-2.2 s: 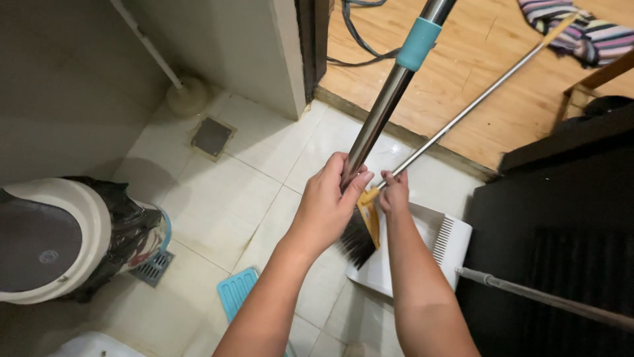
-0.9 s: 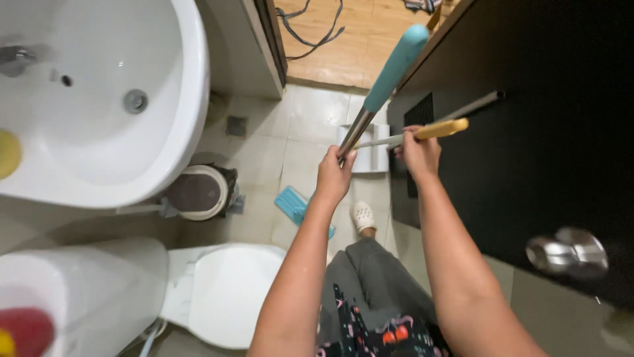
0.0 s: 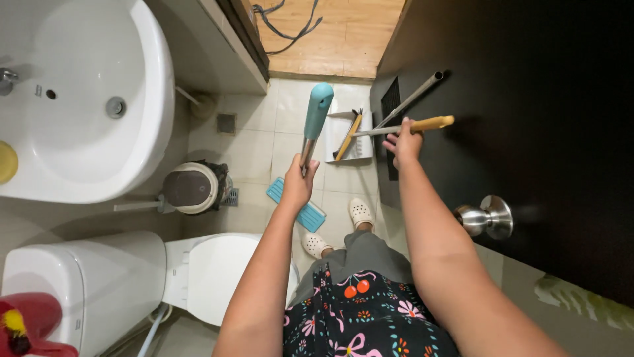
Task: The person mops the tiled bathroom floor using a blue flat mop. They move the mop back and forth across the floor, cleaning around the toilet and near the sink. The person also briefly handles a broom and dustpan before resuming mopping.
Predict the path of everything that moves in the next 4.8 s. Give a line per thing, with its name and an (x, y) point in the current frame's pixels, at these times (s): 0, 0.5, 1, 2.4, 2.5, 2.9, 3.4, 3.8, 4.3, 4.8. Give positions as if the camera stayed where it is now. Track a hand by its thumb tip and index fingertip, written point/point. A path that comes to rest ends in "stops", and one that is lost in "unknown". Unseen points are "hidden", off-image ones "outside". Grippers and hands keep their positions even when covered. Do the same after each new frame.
blue flat mop: (306, 161) (304, 160) (308, 158) (334, 144) (335, 143) (332, 147) (294, 147) (230, 157) (182, 157) (171, 123)
broom with yellow grip: (391, 130) (388, 107) (390, 100) (400, 90) (400, 91) (392, 100) (367, 103) (289, 91) (129, 77) outside
white long-handled dustpan: (355, 139) (355, 139) (353, 136) (358, 136) (359, 137) (357, 139) (351, 134) (316, 122) (247, 115) (198, 120)
left hand: (317, 162)/(307, 165) (315, 160)/(308, 162) (318, 159)/(310, 161) (340, 147)/(332, 149) (341, 147)/(332, 148) (338, 149)/(328, 150) (302, 148)/(296, 150) (239, 155)/(239, 156) (191, 159)/(193, 159) (176, 126)/(179, 131)
right hand: (406, 120)/(404, 122) (410, 90)/(413, 93) (412, 85)/(414, 93) (415, 74)/(414, 88) (415, 73)/(416, 89) (418, 72)/(423, 87) (395, 80)/(406, 81) (329, 59)/(333, 58) (206, 47)/(206, 41) (123, 15)/(128, 16)

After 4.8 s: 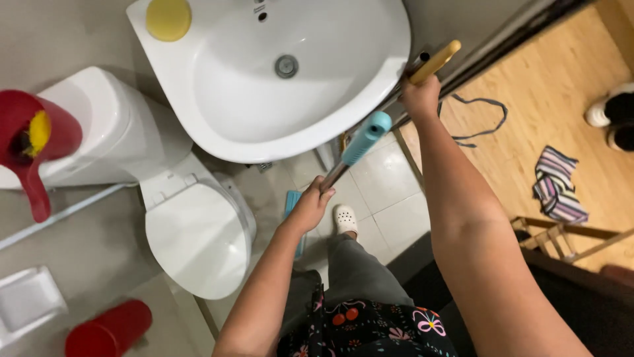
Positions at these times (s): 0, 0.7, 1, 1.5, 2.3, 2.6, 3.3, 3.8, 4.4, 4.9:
blue flat mop: (332, 178) (336, 153) (335, 155) (337, 148) (304, 186) (280, 235) (255, 236) (241, 229) (215, 253) (208, 281)
broom with yellow grip: (411, 81) (420, 33) (415, 18) (331, 109) stops
white long-handled dustpan: (335, 154) hidden hidden hidden (325, 131) stops
small swing-lid trash bin: (259, 135) (259, 135) (259, 135) (259, 135) (259, 135) (259, 135) (259, 135) (259, 135) (259, 135) (81, 240)
left hand: (333, 189)/(328, 186) (340, 158)/(332, 157) (339, 160)/(331, 156) (340, 154)/(335, 151) (306, 200)/(301, 197) (296, 227)/(289, 218) (270, 223)/(267, 219) (253, 218)/(248, 205) (241, 221)/(245, 227) (245, 247)/(242, 253)
right hand: (403, 73)/(405, 75) (414, 23)/(409, 19) (404, 24)/(397, 21) (385, 104)/(384, 100) (306, 169)/(287, 168) (270, 219)/(283, 226) (249, 223)/(270, 235) (232, 253)/(241, 259) (182, 303)/(190, 309) (162, 343)/(169, 356)

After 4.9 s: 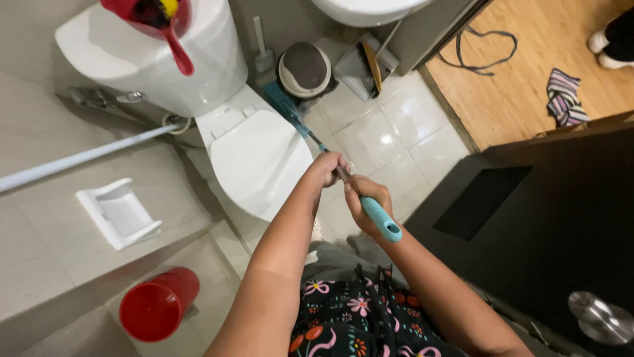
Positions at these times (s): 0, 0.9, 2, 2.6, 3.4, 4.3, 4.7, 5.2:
blue flat mop: (337, 167) (388, 179) (456, 238) (519, 307) (539, 336) outside outside outside
small swing-lid trash bin: (305, 71) (351, 71) (375, 114) stops
left hand: (341, 157)/(341, 161) (380, 163)/(385, 157) (470, 231)/(466, 229) (547, 285)/(546, 279) (555, 303)/(549, 292) outside outside outside
right hand: (348, 186)/(354, 197) (410, 208)/(409, 211) (503, 258)/(492, 270) (616, 346)/outside outside outside outside outside

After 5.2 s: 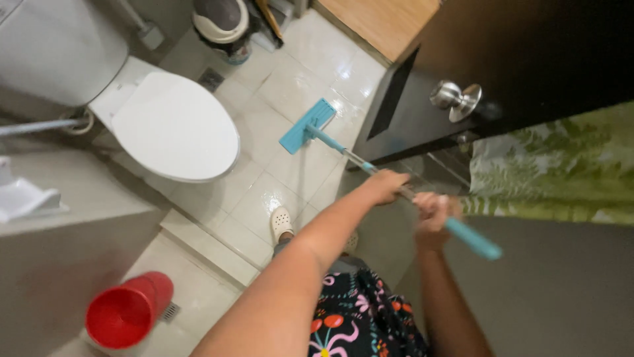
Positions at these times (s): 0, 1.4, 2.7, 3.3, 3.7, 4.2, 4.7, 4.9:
blue flat mop: (381, 178) (396, 98) (429, 178) (360, 116) (342, 55) (328, 6) (323, 15) (325, 26)
left hand: (403, 190)/(404, 185) (435, 59)/(441, 39) (454, 191)/(455, 184) (394, 123)/(386, 129) (376, 61)/(374, 65) (362, 7)/(358, 14) (358, 19)/(355, 24) (356, 33)/(353, 39)

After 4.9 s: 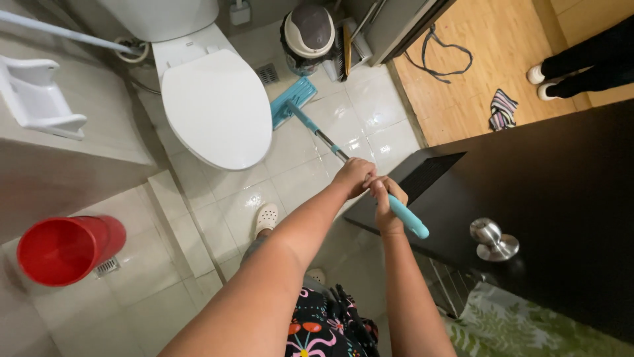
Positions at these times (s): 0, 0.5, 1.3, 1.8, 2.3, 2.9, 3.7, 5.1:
blue flat mop: (349, 162) (339, 184) (308, 216) (292, 181) (283, 164) (262, 168) (237, 164) (267, 208)
left hand: (373, 178)/(367, 181) (362, 205)/(359, 203) (342, 225)/(339, 221) (328, 190)/(325, 191) (313, 174)/(312, 178) (292, 183)/(290, 186) (260, 196)/(259, 196) (300, 234)/(300, 232)
right hand: (381, 183)/(376, 194) (356, 210)/(355, 213) (330, 269)/(330, 269) (326, 216)/(326, 238) (324, 199)/(320, 224) (298, 213)/(289, 235) (255, 225)/(244, 238) (300, 277)/(291, 277)

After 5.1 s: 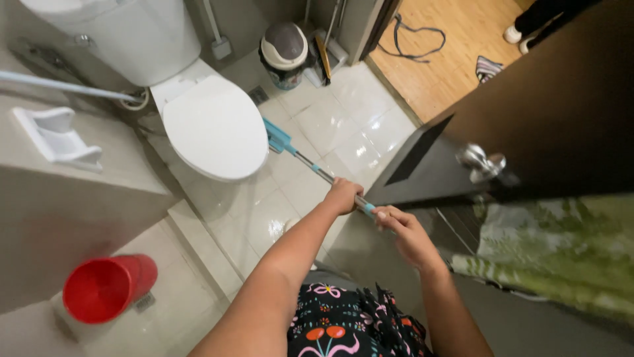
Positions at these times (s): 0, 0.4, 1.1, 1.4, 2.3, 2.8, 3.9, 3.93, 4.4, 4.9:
blue flat mop: (331, 180) (344, 216) (385, 246) (377, 225) (366, 158) (361, 155) (326, 170) (326, 171) (330, 182) (336, 175)
left hand: (359, 202)/(358, 199) (373, 233)/(371, 229) (409, 270)/(409, 264) (395, 253)/(397, 250) (380, 189)/(381, 187) (383, 184)/(384, 179) (350, 202)/(348, 198) (350, 202)/(348, 199) (354, 213)/(351, 207) (359, 202)/(359, 199)
right hand: (385, 212)/(377, 217) (388, 267)/(379, 268) (429, 298)/(417, 298) (424, 273)/(414, 272) (398, 190)/(392, 194) (409, 174)/(401, 177) (362, 201)/(355, 205) (362, 202)/(355, 207) (364, 215)/(356, 219) (380, 206)/(372, 210)

